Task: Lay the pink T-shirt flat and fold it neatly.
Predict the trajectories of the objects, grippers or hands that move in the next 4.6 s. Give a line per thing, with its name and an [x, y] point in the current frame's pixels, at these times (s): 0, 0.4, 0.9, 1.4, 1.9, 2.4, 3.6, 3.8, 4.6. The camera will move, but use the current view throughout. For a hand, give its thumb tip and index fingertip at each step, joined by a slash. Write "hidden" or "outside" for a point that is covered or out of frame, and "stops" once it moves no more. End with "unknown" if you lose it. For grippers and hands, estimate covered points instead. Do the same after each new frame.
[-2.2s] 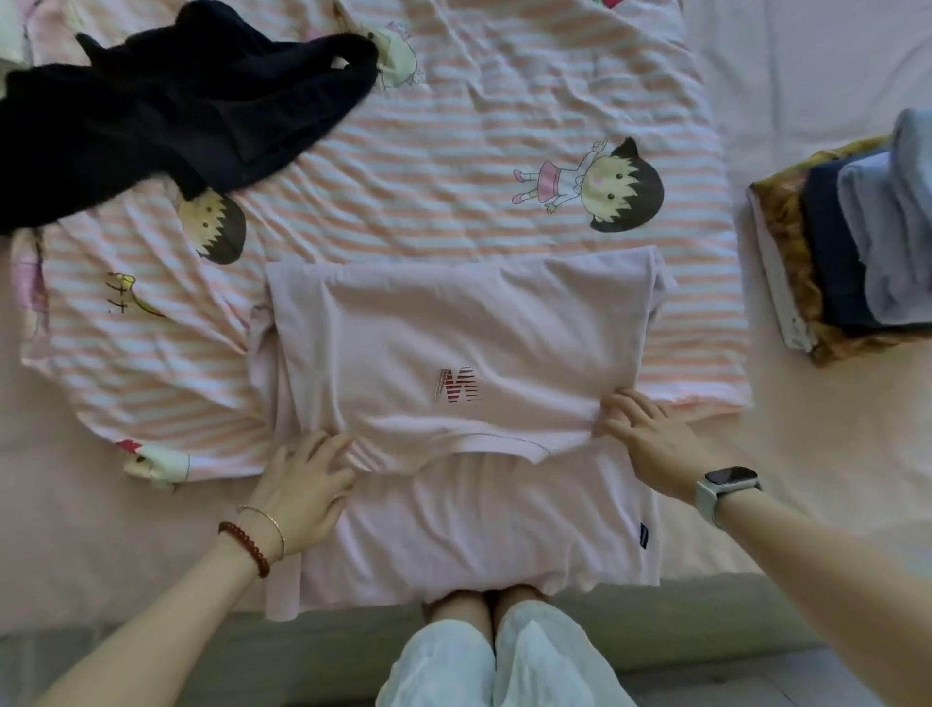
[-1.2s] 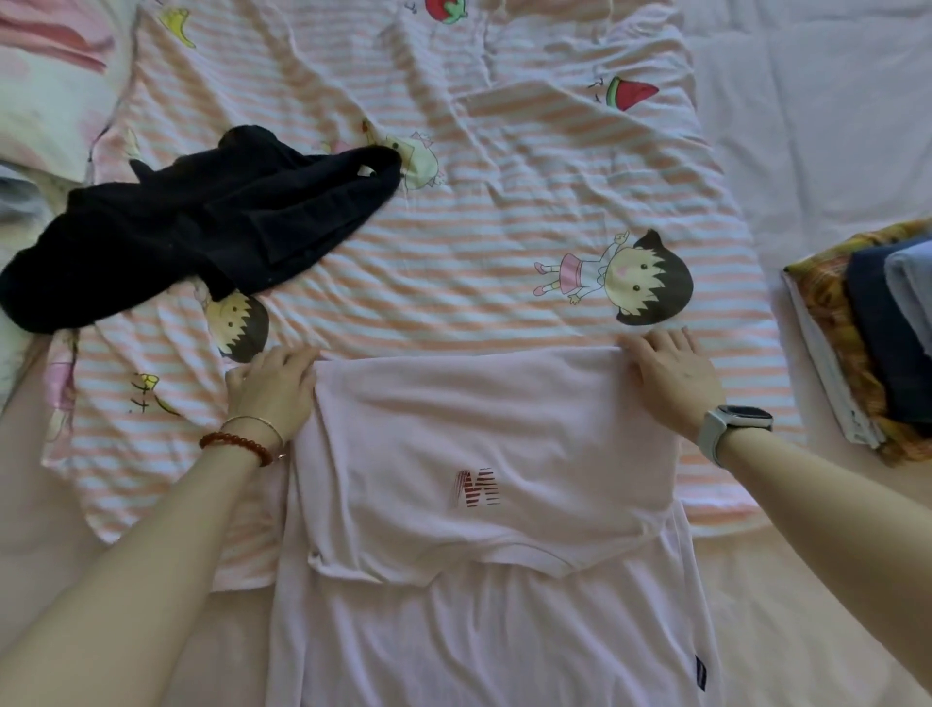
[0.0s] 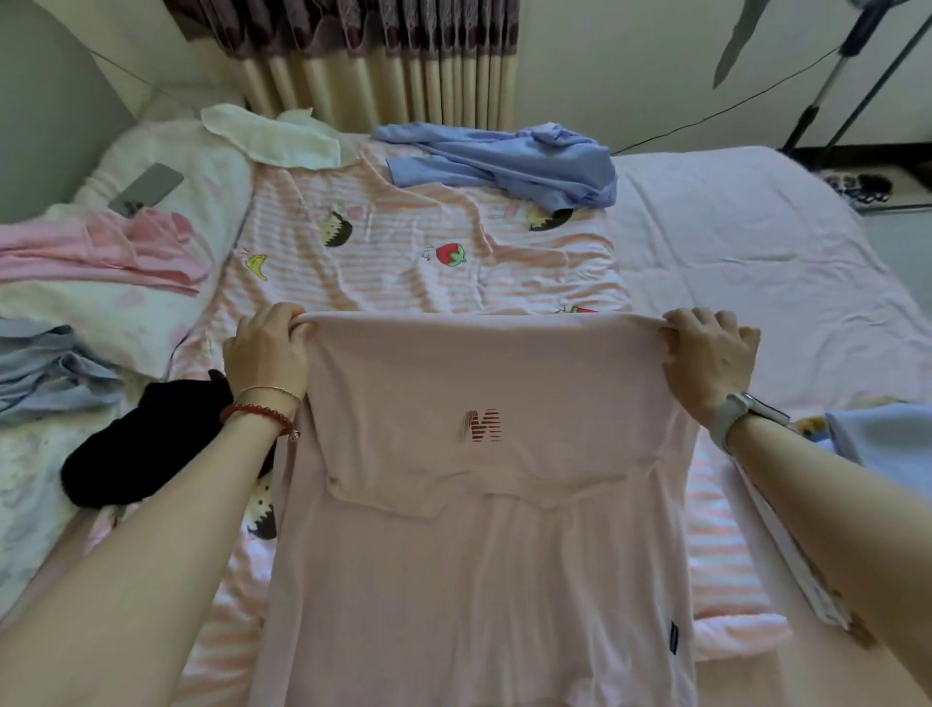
pink T-shirt: [484, 510] [477, 457] [477, 514] [480, 518] [476, 527] [477, 528] [469, 531] [460, 529] [480, 532]
left hand: [300, 323]/[296, 316] [295, 302]/[288, 293] [272, 550]/[285, 545] [306, 545]/[291, 541] [278, 582]/[271, 590] [306, 471]/[292, 478] [454, 496]/[439, 458] [536, 563]/[522, 525] [471, 542]/[479, 531]
right hand: [679, 333]/[674, 323] [675, 300]/[668, 289] [658, 567]/[641, 556] [590, 607]/[583, 567] [612, 637]/[571, 602] [469, 551]/[461, 511] [649, 474]/[667, 448] [652, 532]/[665, 536] [596, 532]/[587, 525]

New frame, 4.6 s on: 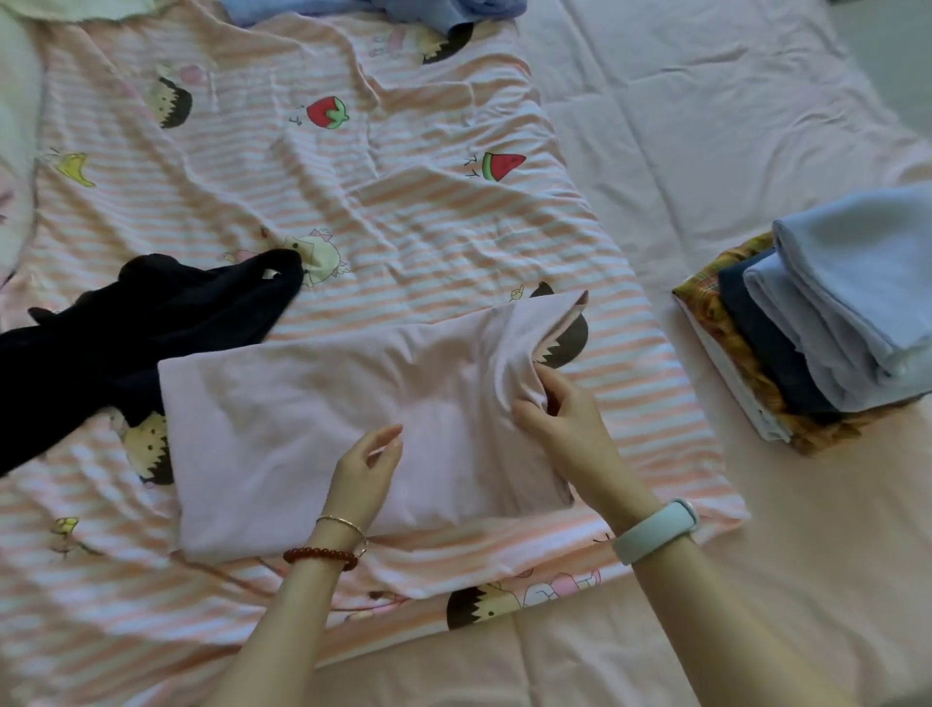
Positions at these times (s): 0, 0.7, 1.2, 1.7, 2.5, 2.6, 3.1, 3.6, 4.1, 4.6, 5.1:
pink T-shirt: [379, 430] [315, 433] [319, 436] [316, 439] [324, 441] [327, 438] [337, 473] [670, 415] [847, 300] [810, 312] [861, 283]
left hand: [394, 441]/[402, 427] [230, 483]/[215, 458] [187, 451]/[178, 447] [147, 399]/[155, 404] [188, 445]/[167, 431] [192, 446]/[192, 446] [213, 481]/[193, 457] [582, 419]/[562, 393] [828, 286]/[786, 276] [890, 325]/[870, 264] [709, 392]/[687, 342]
right hand: [517, 403]/[502, 397] [332, 512]/[321, 481] [339, 479]/[338, 432] [325, 433]/[318, 387] [373, 404]/[385, 370] [385, 424]/[390, 409] [392, 452]/[381, 426] [853, 397]/[854, 347] outside [913, 271]/[920, 226] [862, 371]/[834, 337]

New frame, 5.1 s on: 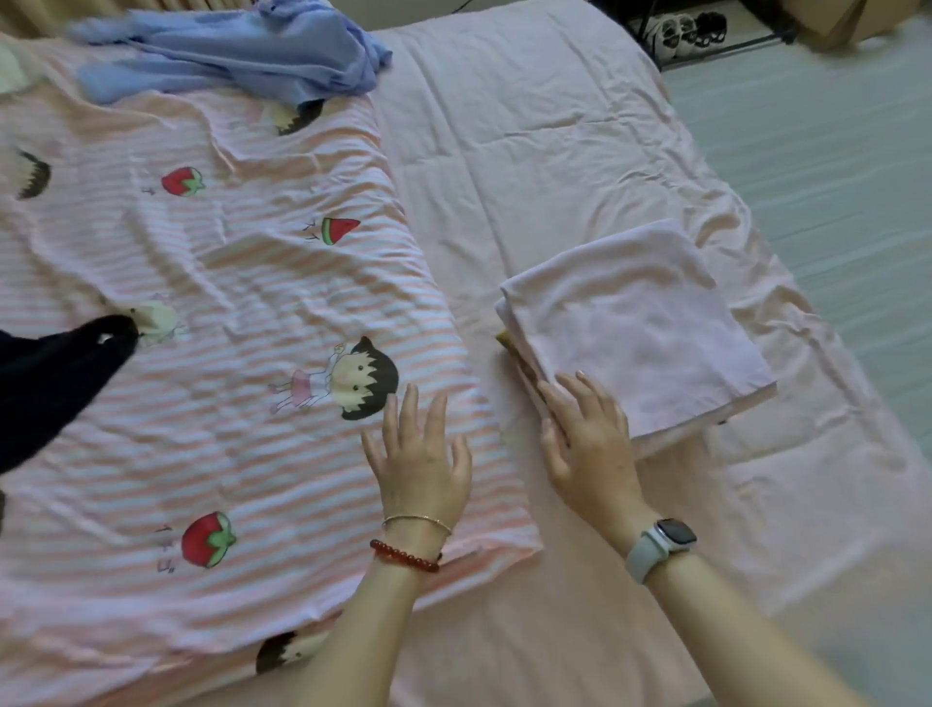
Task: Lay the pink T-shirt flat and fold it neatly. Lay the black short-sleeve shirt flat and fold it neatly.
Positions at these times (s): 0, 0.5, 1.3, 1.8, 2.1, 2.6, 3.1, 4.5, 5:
black short-sleeve shirt: [51, 382] [51, 382] [78, 412] [105, 536] [106, 534] [89, 574] [112, 598] [229, 521] [232, 513]
left hand: [455, 441]/[441, 396] outside outside [66, 544]/[59, 491] [65, 495]/[64, 481] outside unknown
right hand: [550, 422]/[545, 390] [84, 624]/[93, 571] outside [110, 626]/[163, 579] [170, 608]/[179, 578] outside outside [314, 614]/[307, 626] [335, 642]/[340, 630]

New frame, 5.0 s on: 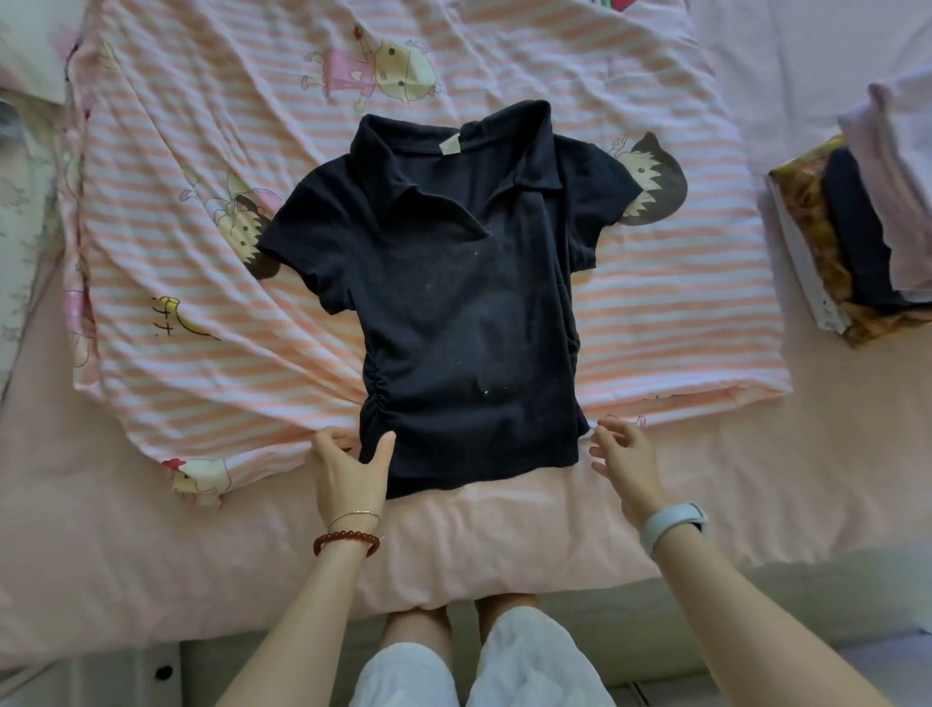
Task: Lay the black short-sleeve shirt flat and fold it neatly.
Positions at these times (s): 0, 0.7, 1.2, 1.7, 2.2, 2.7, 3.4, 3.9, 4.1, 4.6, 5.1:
black short-sleeve shirt: [459, 306] [470, 307] [479, 329] [492, 354] [497, 361] [521, 331] [528, 326] [496, 326] [491, 331] [491, 334] [492, 363]
left hand: [385, 432]/[346, 435] [353, 427]/[350, 434] [357, 435]/[356, 439] [383, 489]/[369, 486] [429, 304]/[423, 281] [563, 177]/[545, 181] [559, 157]/[551, 163] [410, 193]/[399, 176] [394, 179]/[393, 179] [353, 196]/[339, 192] [308, 260]/[296, 261]
right hand: [598, 426]/[594, 420] [669, 417]/[654, 423] [681, 419]/[666, 424] [657, 473]/[656, 462] [623, 248]/[634, 244] [663, 189]/[685, 200] [673, 250]/[687, 225] [535, 181]/[530, 145] [545, 171]/[534, 171] [528, 166]/[524, 134] [395, 272]/[384, 232]

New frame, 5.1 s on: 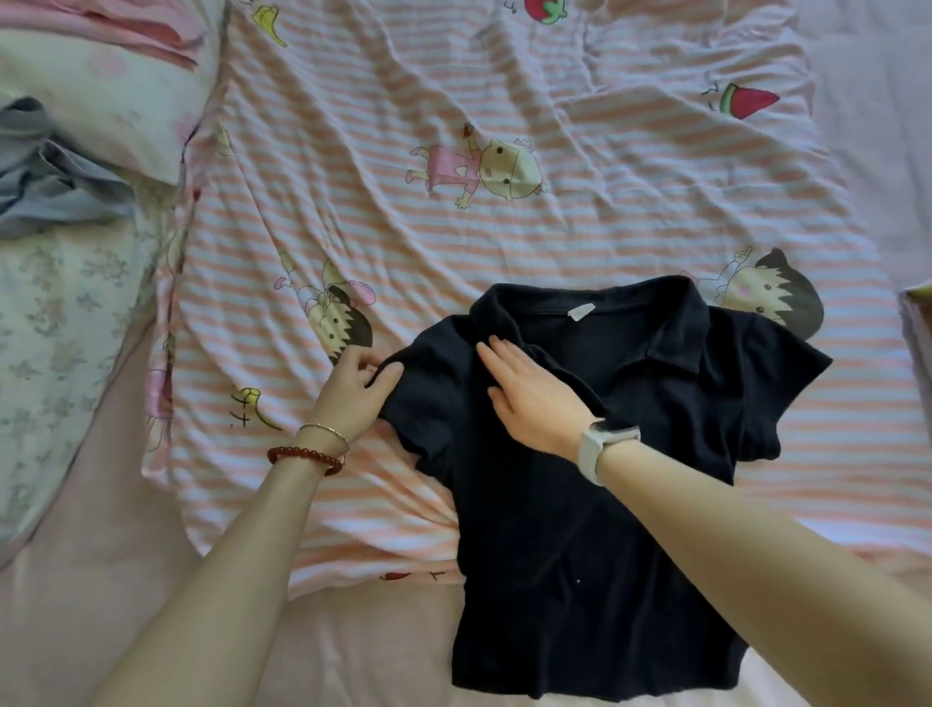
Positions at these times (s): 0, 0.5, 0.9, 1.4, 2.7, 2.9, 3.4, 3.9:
black short-sleeve shirt: [597, 503] [594, 491] [599, 483] [610, 481] [606, 479] [598, 486] [613, 491] [621, 492]
left hand: [399, 364]/[386, 363] [438, 349]/[441, 356] [450, 356]/[454, 344] [515, 344]/[497, 334] [507, 375]/[497, 326] [526, 396]/[519, 338] [629, 454]/[637, 393] [607, 379]/[608, 337]
right hand: [490, 384]/[480, 337] [406, 459]/[452, 408] [474, 450]/[470, 436] [528, 440]/[527, 441] [532, 431]/[532, 383] [625, 413]/[622, 378] [772, 392]/[761, 393] [674, 428]/[664, 390]

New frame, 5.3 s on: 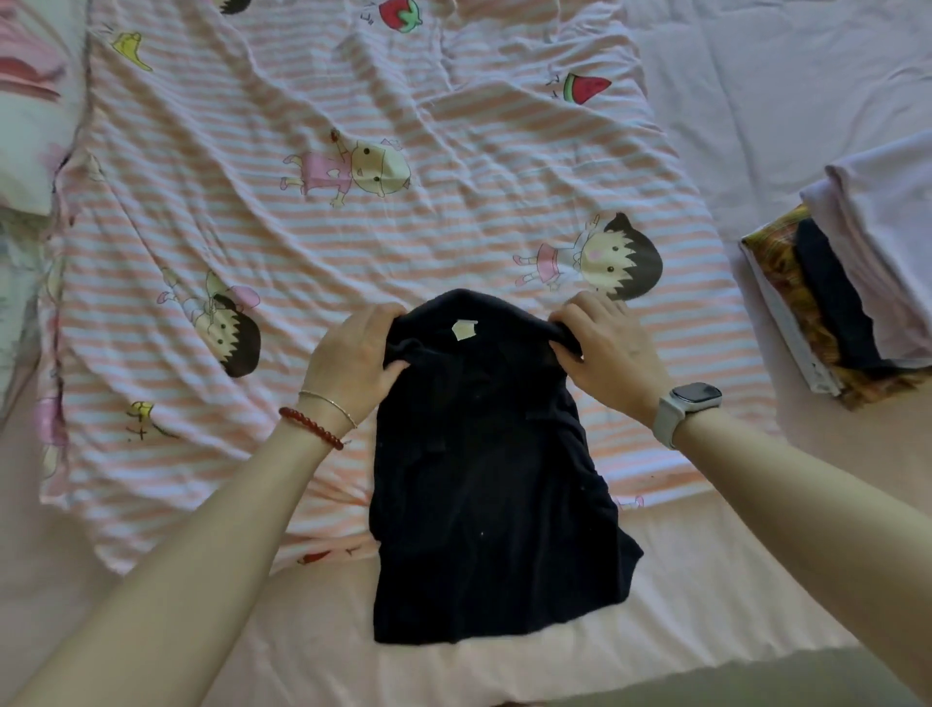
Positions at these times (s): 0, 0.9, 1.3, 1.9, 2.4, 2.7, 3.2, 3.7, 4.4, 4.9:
black short-sleeve shirt: [488, 474] [500, 543] [504, 545] [496, 425] [485, 350] [478, 351] [415, 353] [423, 366] [419, 357] [438, 360]
left hand: [399, 357]/[397, 311] [434, 591]/[416, 568] [415, 492]/[395, 465] [372, 359]/[373, 361] [454, 377]/[444, 328] [452, 381]/[440, 338] [365, 358]/[384, 376] [393, 404]/[381, 389] [395, 385]/[398, 374] [416, 276]/[405, 285]
right hand: [560, 337]/[560, 324] [595, 586]/[590, 560] [557, 458]/[582, 429] [600, 332]/[608, 332] [574, 327]/[590, 332] [579, 350]/[579, 334] [443, 370]/[428, 342] [405, 316]/[384, 281] [477, 376]/[490, 347] [486, 397]/[501, 384]

